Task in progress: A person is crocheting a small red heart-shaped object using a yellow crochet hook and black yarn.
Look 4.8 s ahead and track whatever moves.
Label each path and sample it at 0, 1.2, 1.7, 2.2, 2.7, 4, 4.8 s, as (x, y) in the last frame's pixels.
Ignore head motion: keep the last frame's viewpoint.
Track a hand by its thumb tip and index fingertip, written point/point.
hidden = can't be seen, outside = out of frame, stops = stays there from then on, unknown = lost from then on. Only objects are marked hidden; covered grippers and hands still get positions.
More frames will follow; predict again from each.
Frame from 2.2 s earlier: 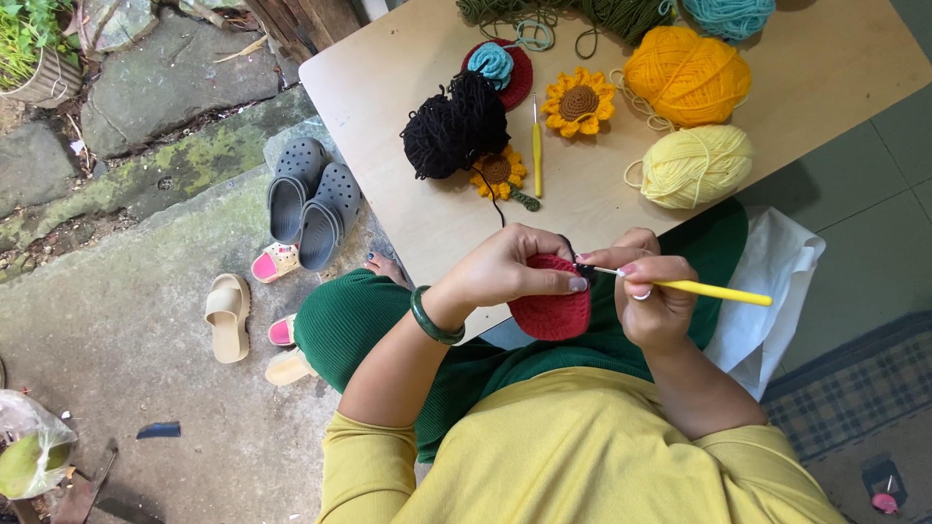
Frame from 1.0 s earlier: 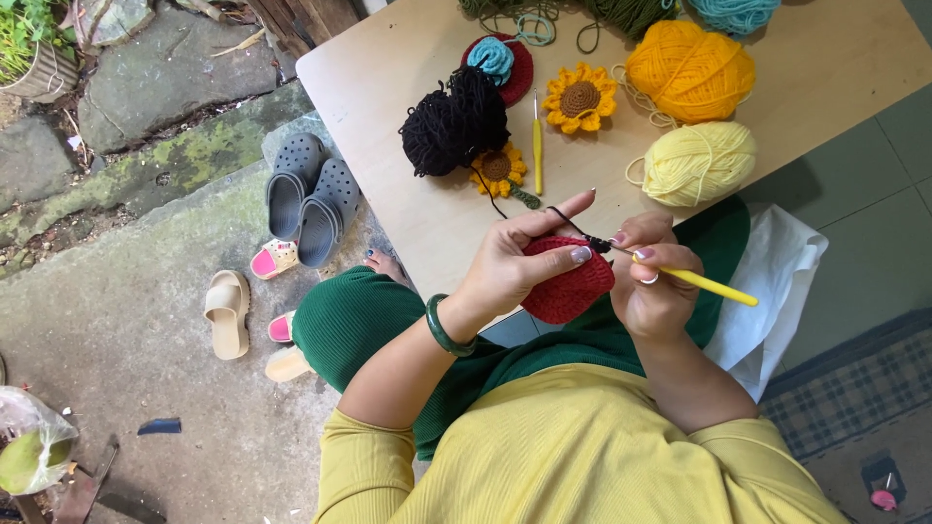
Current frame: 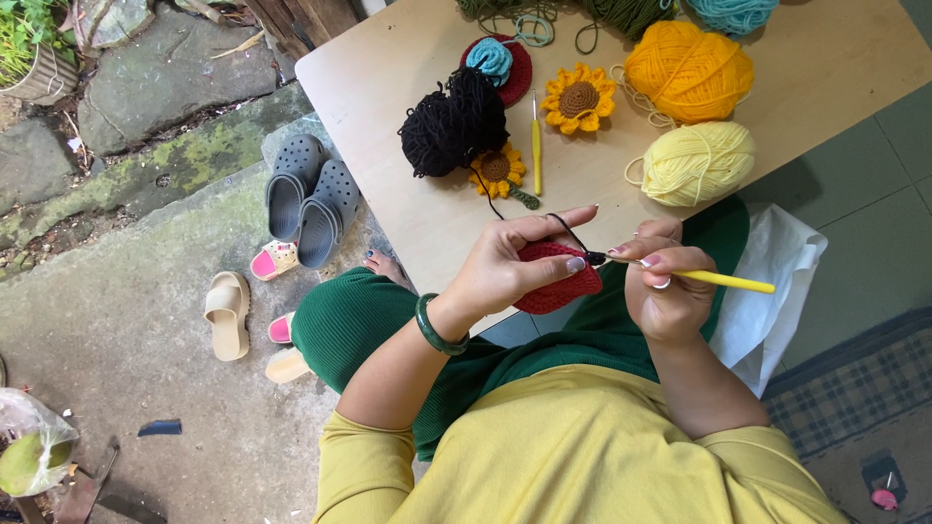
yellow crochet hook: (690, 274) (677, 258) (674, 287) (651, 301) (674, 286) (651, 295) (676, 273)
red crocheted piece with black stitches: (556, 281) (563, 285) (566, 268) (551, 257) (571, 274) (569, 279) (561, 266)
left hand: (583, 265)/(589, 208) (587, 272)/(597, 218) (591, 269)/(597, 215) (589, 248)/(589, 200) (592, 256)/(587, 192) (596, 256)/(585, 186) (585, 257)/(574, 176)
right hand: (649, 274)/(645, 275) (652, 266)/(649, 260) (627, 279)/(616, 281) (605, 276)/(592, 272) (628, 266)/(625, 269) (601, 264)/(604, 267) (633, 263)/(637, 259)

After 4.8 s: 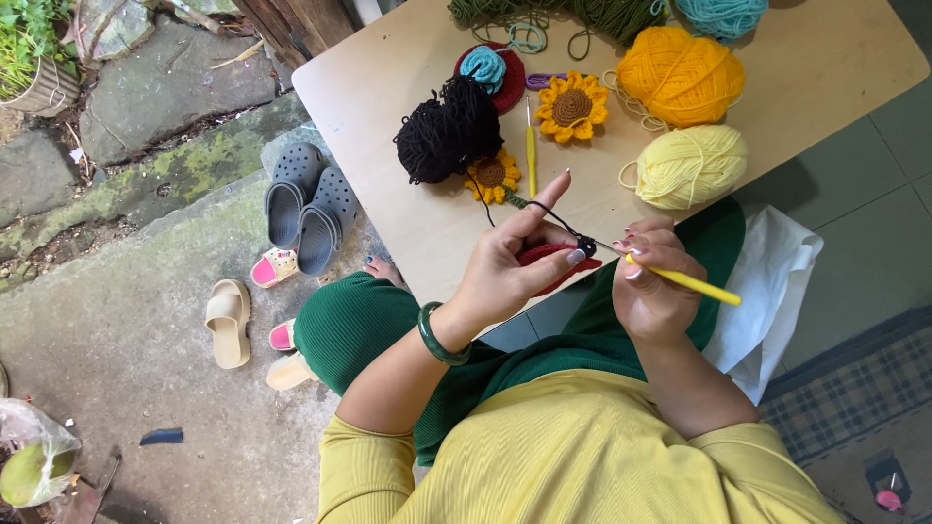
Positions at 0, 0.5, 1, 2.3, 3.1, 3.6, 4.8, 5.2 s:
yellow crochet hook: (671, 275) (662, 301) (644, 319) (660, 284) (669, 283) (674, 287) (670, 296) (668, 295)
red crocheted piece with black stitches: (556, 269) (560, 278) (561, 277) (560, 291) (551, 286) (546, 286) (546, 304) (546, 297)
left hand: (580, 261)/(567, 180) (586, 268)/(571, 182) (586, 268)/(574, 185) (587, 273)/(569, 185) (577, 275)/(560, 177) (571, 283)/(566, 187) (577, 292)/(586, 192) (572, 286)/(583, 195)
right hand: (628, 265)/(632, 261) (613, 273)/(618, 268) (598, 286)/(618, 274) (620, 279)/(634, 272) (629, 283)/(640, 279) (637, 289)/(646, 281) (631, 297)/(637, 290) (625, 292)/(632, 287)

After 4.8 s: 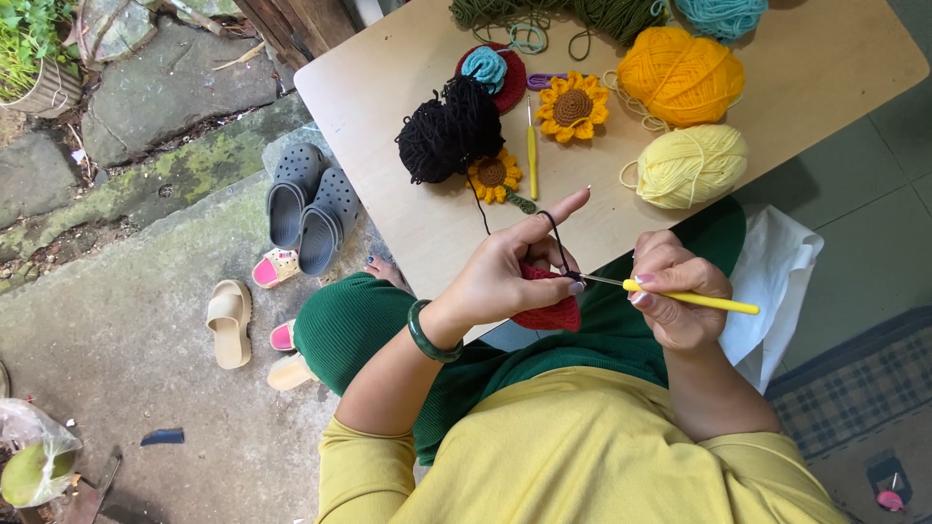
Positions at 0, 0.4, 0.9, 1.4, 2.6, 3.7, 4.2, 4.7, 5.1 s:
yellow crochet hook: (673, 294) (670, 293) (672, 291) (673, 273) (636, 303) (652, 294) (664, 235) (666, 233) (662, 241)
red crocheted piece with black stitches: (549, 301) (549, 294) (550, 294) (554, 294) (558, 264) (561, 290) (574, 258) (583, 256) (577, 266)
left hand: (580, 289)/(590, 189) (575, 284)/(586, 193) (570, 283)/(583, 196) (580, 285)/(590, 199) (585, 252)/(563, 175) (595, 270)/(554, 163) (543, 252)/(545, 243) (577, 264)/(566, 246) (575, 248)/(590, 230)
right hand: (634, 295)/(639, 288) (628, 290)/(634, 285) (630, 289)/(638, 283) (644, 273)/(648, 269) (591, 271)/(582, 271) (611, 271)/(608, 269) (647, 241)/(646, 219) (647, 234)/(639, 216) (638, 243)/(630, 225)

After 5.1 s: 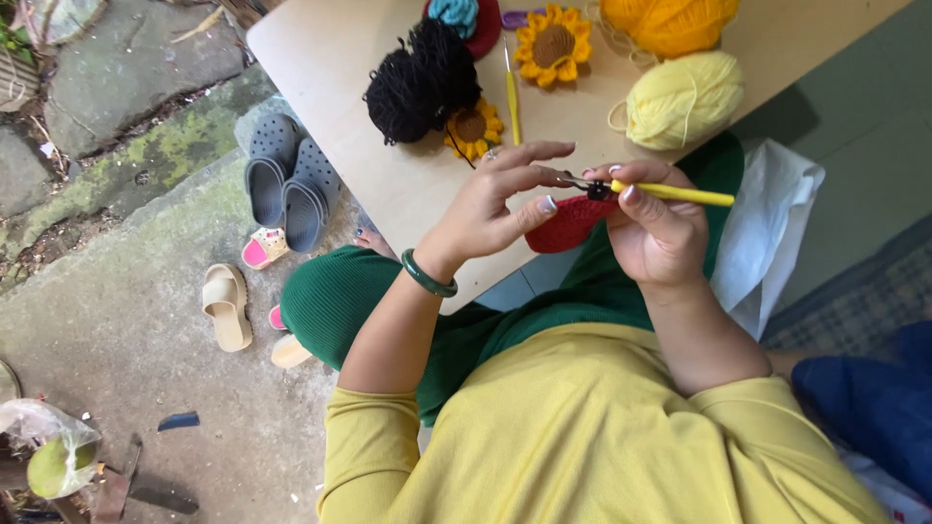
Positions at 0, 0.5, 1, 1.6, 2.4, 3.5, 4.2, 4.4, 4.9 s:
yellow crochet hook: (652, 191) (643, 191) (629, 197) (618, 198) (622, 198) (612, 170) (597, 160) (590, 152) (594, 159)
red crocheted piece with black stitches: (565, 224) (556, 222) (546, 217) (539, 229) (548, 232) (540, 215) (530, 204) stops
left hand: (559, 204)/(576, 184) (537, 221)/(564, 223) (568, 224)/(575, 168) (549, 217)/(568, 158) (546, 191)/(554, 197) (536, 174)/(543, 179) (518, 162)/(526, 172) stops
right hand: (628, 194)/(618, 175) (609, 192)/(597, 178) (595, 196)/(588, 179) (585, 195)/(577, 182) (605, 269)/(609, 282) (589, 224)/(604, 210) (600, 246)/(606, 211) (643, 287)/(640, 253) (647, 275)/(641, 242)

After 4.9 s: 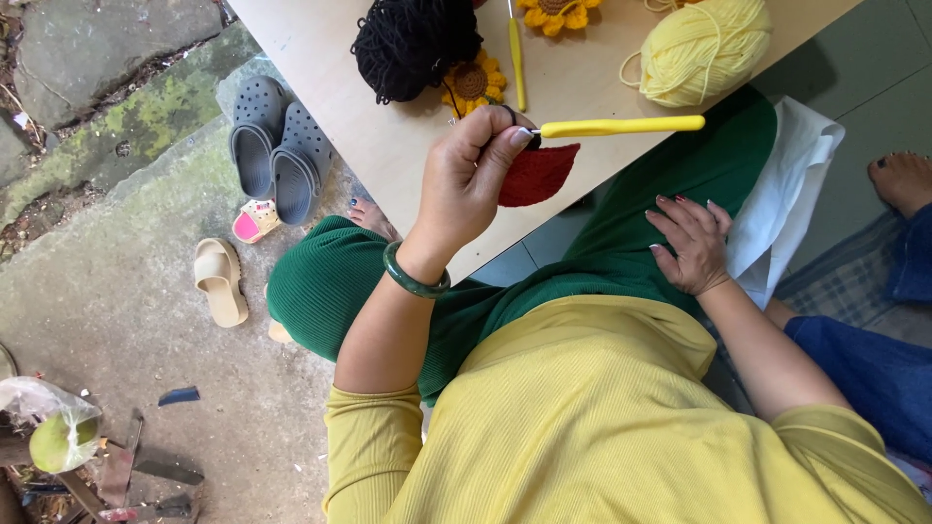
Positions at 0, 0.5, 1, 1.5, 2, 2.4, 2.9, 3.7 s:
yellow crochet hook: (604, 127) (606, 141) (582, 117) (587, 133) (607, 144) (601, 174) (637, 163) (630, 153)
red crocheted piece with black stitches: (536, 173) (534, 180) (529, 186) (524, 189) (523, 190) (527, 199) stops
left hand: (521, 128)/(523, 145) (522, 136)/(524, 153) (518, 126)/(524, 150) (526, 135)/(532, 150) (547, 179)/(545, 117) (550, 184)/(553, 128) (562, 181)/(559, 102) (549, 172)/(540, 74)
right hand: (650, 248)/(645, 213) (651, 247)/(646, 212) (638, 226)/(649, 239) (529, 169)/(537, 144) (581, 144)/(569, 134) (563, 177)/(560, 157) (595, 158)/(599, 149) (593, 150)/(584, 136)

